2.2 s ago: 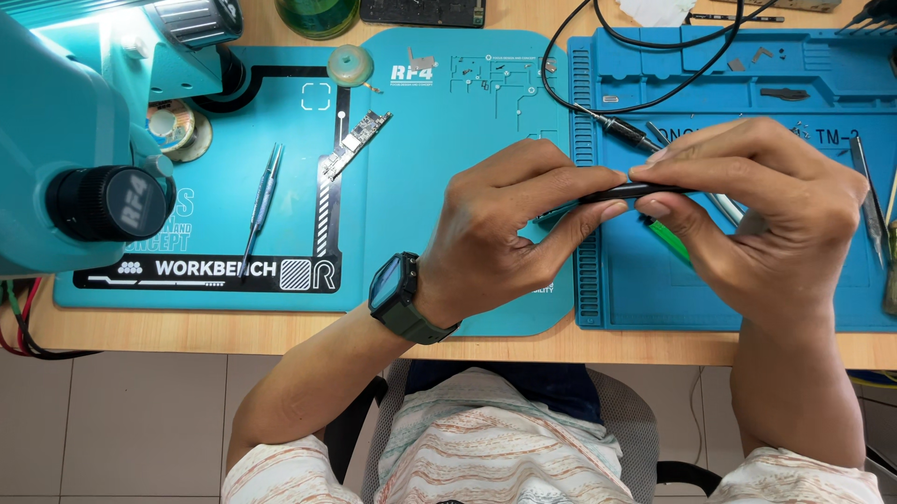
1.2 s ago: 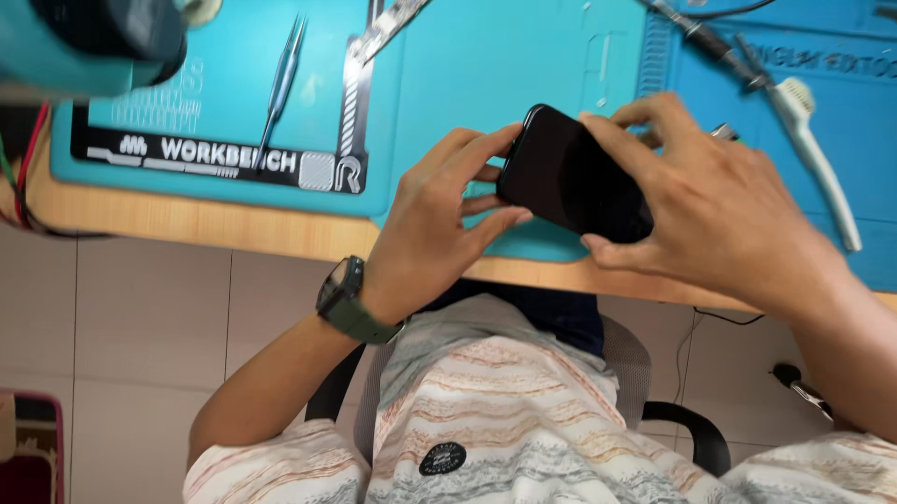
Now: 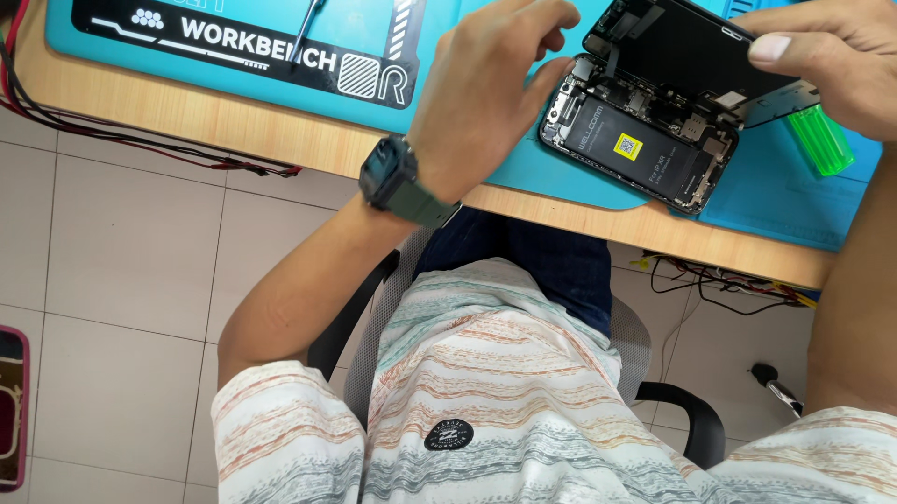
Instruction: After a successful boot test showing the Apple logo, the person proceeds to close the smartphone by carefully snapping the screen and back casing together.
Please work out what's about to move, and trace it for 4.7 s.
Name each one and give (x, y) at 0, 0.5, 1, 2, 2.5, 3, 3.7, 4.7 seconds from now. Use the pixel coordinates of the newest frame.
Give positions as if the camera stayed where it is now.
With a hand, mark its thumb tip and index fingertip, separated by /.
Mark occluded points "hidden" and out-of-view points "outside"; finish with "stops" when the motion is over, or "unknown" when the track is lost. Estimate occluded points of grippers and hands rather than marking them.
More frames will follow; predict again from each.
black smartphone: (642, 129) (642, 130) (641, 133) (651, 125) (642, 129) (636, 130) (655, 133) (722, 232)
left hand: (570, 70)/(567, 42) (613, 40)/(590, 29) unknown
right hand: (757, 53)/(710, 37) (758, 50)/(704, 44) (755, 60)/(707, 44) (671, 172)/(650, 101) (644, 195)/(639, 116) (640, 197)/(634, 126) (643, 204)/(758, 90) (759, 261)/(767, 229)

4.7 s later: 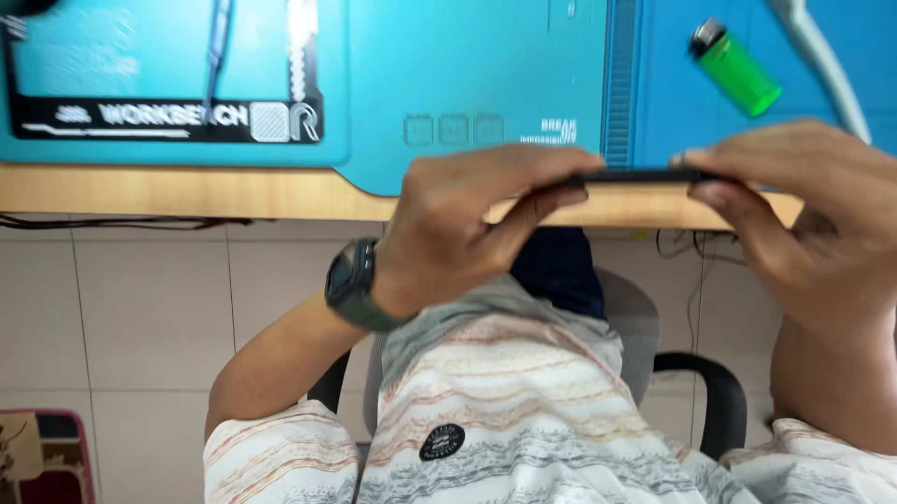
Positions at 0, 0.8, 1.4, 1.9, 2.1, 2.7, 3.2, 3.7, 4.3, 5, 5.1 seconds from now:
black smartphone: (638, 176) outside (706, 79) (737, 90) (749, 107) (708, 140) (656, 151) (654, 145) (646, 136) (634, 131) (634, 128)
left hand: (576, 204)/(593, 172) (590, 46)/outside (663, 107)/(696, 56) (732, 106)/(783, 46) (748, 117)/(796, 59) (685, 118)/(704, 127) (667, 147)/(683, 145) (706, 132)/(699, 147) (627, 134)/(643, 142) (636, 141)/(644, 149) (640, 140)/(645, 146)
right hand: (692, 196)/(695, 160) (743, 81)/(739, 35) (705, 79)/(725, 50) (751, 108)/(773, 82) (767, 122)/(788, 101) (763, 162)/(757, 130) (712, 156)/(718, 156) (712, 174)/(720, 157) (666, 190)/(708, 141) (656, 161)/(665, 163) (654, 161)/(666, 160)

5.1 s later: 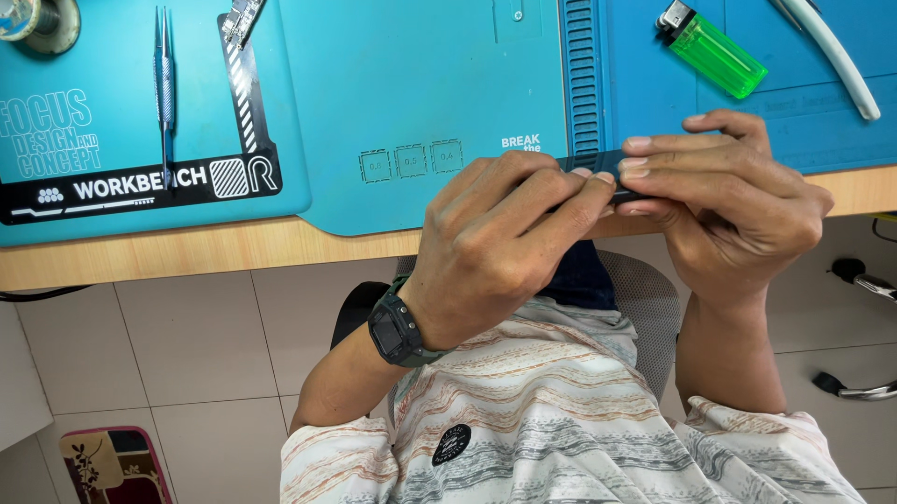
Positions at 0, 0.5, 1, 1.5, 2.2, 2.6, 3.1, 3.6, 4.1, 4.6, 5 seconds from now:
black smartphone: (596, 168) (620, 176) (561, 170) (567, 171) (654, 184) (652, 188) (680, 205) (702, 215) (708, 147) (646, 168) (600, 178)
left hand: (598, 186)/(603, 192) (574, 213)/(576, 171) (526, 212)/(535, 196) (521, 195)/(489, 151) (657, 218)/(619, 174) (585, 225)/(515, 156) (607, 250)/(554, 226) (616, 257)/(561, 247) (626, 195)/(620, 168) (592, 207)/(611, 197) (571, 214)/(567, 199)
right hand: (623, 196)/(636, 193) (670, 171)/(706, 166) (552, 207)/(555, 185) (637, 184)/(648, 155) (716, 183)/(764, 160) (698, 179)/(757, 177) (662, 212)/(753, 206) (666, 227)/(750, 195) (894, 158)/(875, 118) (699, 154)/(717, 144) (611, 171)/(676, 160)

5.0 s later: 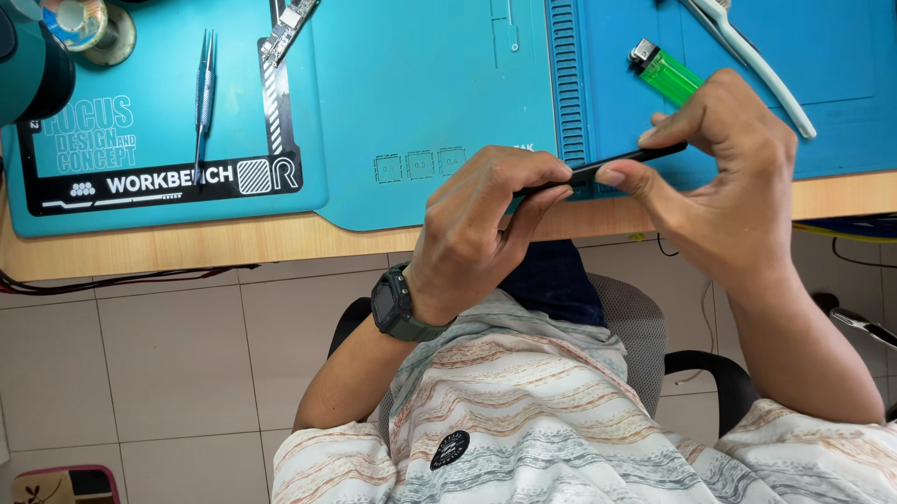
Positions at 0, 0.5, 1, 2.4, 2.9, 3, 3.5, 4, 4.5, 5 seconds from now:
black smartphone: (589, 171) (583, 168) (559, 166) (569, 162) (581, 164) (576, 166) (573, 166) (557, 168) (611, 123) (605, 168)
left hand: (565, 197)/(562, 182) (554, 199)/(531, 184) (547, 201)/(506, 153) (551, 185)/(489, 198) (549, 192)/(492, 190) (549, 195)/(494, 179) (507, 196)/(483, 164) (502, 195)/(500, 178) (561, 192)/(481, 116) (582, 199)/(583, 170)
right hand: (598, 170)/(653, 160) (629, 159)/(640, 152) (620, 149)/(632, 147) (625, 155)/(629, 172) (590, 184)/(653, 128) (603, 170)/(643, 148) (632, 153)/(649, 150) (516, 175)/(570, 163) (675, 155)/(671, 129) (596, 188)/(648, 111)

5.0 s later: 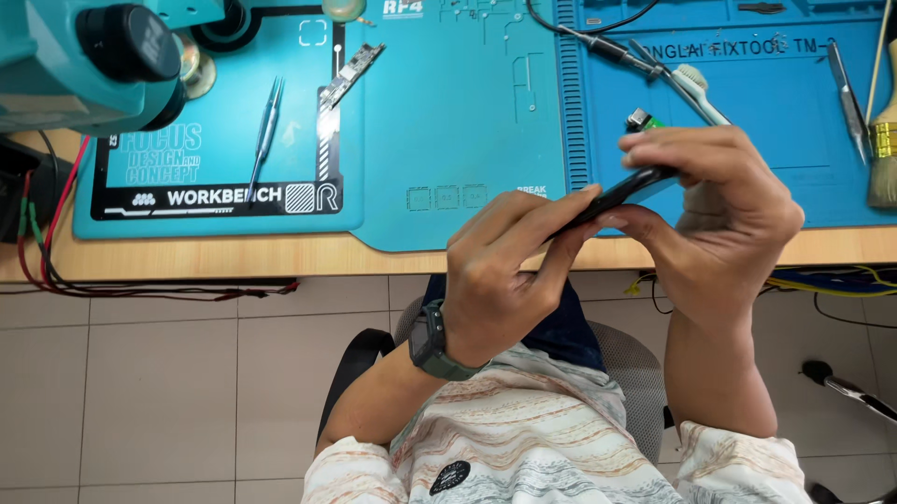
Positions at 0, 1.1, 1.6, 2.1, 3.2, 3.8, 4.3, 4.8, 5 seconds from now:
black smartphone: (610, 199) (632, 215) (663, 267) (702, 248) (668, 196) (664, 175) (686, 177) (697, 178) (690, 197)
left hand: (590, 224)/(593, 198) (604, 240)/(606, 216) (636, 300)/(621, 253) (658, 261)/(672, 240) (640, 215)/(646, 191) (616, 188)/(642, 164) (648, 203)/(663, 172) (681, 206)/(679, 178) (685, 221)/(684, 199)
right hand: (602, 216)/(643, 157) (663, 207)/(657, 199) (652, 275)/(680, 253) (689, 249)/(721, 230) (663, 212)/(688, 191) (712, 172)/(701, 168) (746, 164)/(729, 158) (781, 173)/(806, 109) (707, 201)/(736, 148)

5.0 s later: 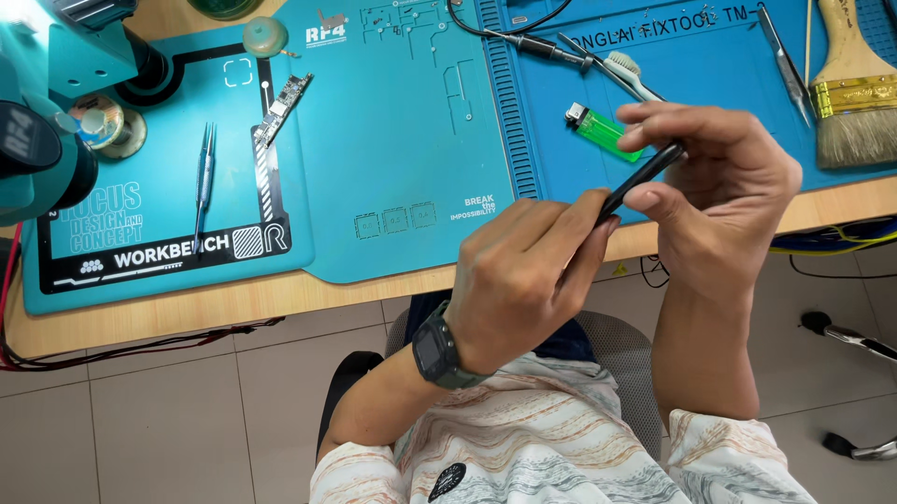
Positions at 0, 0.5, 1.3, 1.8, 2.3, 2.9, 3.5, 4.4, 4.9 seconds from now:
black smartphone: (617, 199) (611, 215) (609, 201) (588, 214) (587, 213) (588, 205) (603, 218) (642, 225) (644, 224)
left hand: (613, 225)/(609, 203) (604, 248)/(595, 225) (581, 244)/(565, 190) (569, 233)/(561, 203) (561, 231)/(556, 209) (561, 224)/(557, 193) (595, 236)/(582, 210) (637, 251)/(585, 271) (640, 253)/(578, 281)
right hand: (633, 201)/(657, 142) (660, 195)/(640, 179) (603, 212)/(620, 189) (586, 219)/(601, 196) (597, 224)/(601, 200) (601, 218)/(605, 189) (627, 223)/(634, 196) (659, 231)/(668, 213) (668, 224)/(669, 210)

